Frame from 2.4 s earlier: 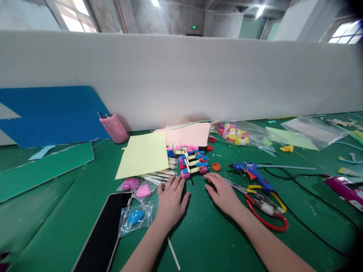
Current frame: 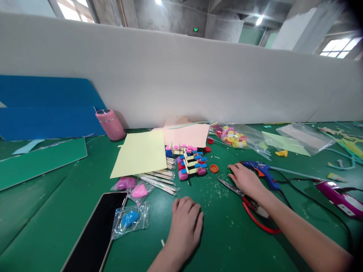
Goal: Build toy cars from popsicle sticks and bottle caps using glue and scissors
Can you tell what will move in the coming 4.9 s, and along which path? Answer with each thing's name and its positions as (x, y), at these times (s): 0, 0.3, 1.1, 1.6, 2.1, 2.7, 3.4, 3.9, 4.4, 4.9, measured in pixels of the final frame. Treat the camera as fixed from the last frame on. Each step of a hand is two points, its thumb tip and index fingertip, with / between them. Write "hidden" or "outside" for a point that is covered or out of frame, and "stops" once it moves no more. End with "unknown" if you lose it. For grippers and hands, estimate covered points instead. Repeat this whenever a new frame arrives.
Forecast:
clear bag of bottle caps: (237, 138) (237, 138) (237, 138) (237, 138) (230, 137) stops
green bottle cap with stick: hidden (222, 162) (211, 155) stops
right hand: (228, 171)/(226, 166) (225, 161)/(219, 156) (275, 144)/(269, 147) (254, 138)/(255, 134) (236, 137)/(235, 137) (233, 140)/(232, 137) (231, 137)/(230, 135) stops

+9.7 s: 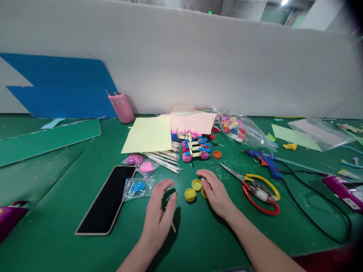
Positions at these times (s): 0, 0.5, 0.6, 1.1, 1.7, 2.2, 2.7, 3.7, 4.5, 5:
yellow bottle cap: (190, 194) (190, 194) (190, 194) (190, 195) (218, 173) (212, 177) (197, 190) (190, 180) (196, 193) (204, 185)
yellow bottle cap: (204, 193) (200, 184) stops
bag of blue clay: (138, 187) (138, 187) (138, 187) (138, 187) (138, 187) (138, 187) (138, 187) (138, 187) (138, 187) (130, 189)
left hand: (173, 196)/(175, 183) (171, 209)/(172, 210) (167, 208)/(171, 205) (170, 210)/(173, 203) (194, 211)/(199, 194) (202, 189)/(208, 179) (196, 185)/(202, 191) (190, 175)/(196, 172) (196, 188)/(206, 183) (162, 188)/(163, 175)
right hand: (203, 180)/(196, 175) (221, 174)/(214, 170) (222, 174)/(216, 169) (188, 203)/(186, 191) (222, 171)/(216, 173) (214, 174)/(209, 171) (198, 184)/(187, 180) (199, 184)/(193, 171) (192, 199)/(190, 183) (201, 189)/(198, 177)

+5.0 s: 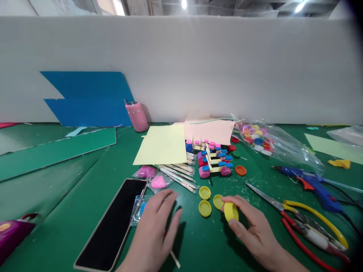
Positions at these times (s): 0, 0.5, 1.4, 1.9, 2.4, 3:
bag of blue clay: (141, 209) (172, 195) (172, 199) stops
short wooden stick: (175, 259) (175, 259) (175, 259) (175, 259) (169, 237) (177, 221)
left hand: (178, 213)/(180, 196) (179, 209)/(183, 200) (137, 198)/(124, 182) (140, 200)/(126, 181) (174, 263)/(190, 243) (235, 223)/(234, 238)

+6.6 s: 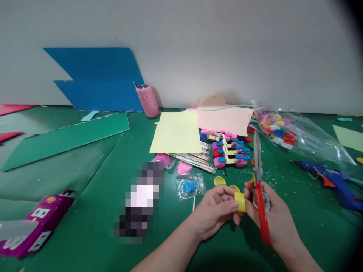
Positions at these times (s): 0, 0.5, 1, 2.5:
yellow bottle cap: (240, 202) (234, 196) (230, 191) (226, 184)
red and yellow scissors: (259, 189) (253, 187) (275, 215) (274, 233)
left hand: (239, 203)/(237, 196) (237, 198)/(239, 193) (227, 188)/(233, 186) (228, 190)/(229, 174)
right hand: (239, 200)/(245, 189) (238, 199)/(243, 187) (267, 226)/(264, 211) (271, 254)/(266, 238)

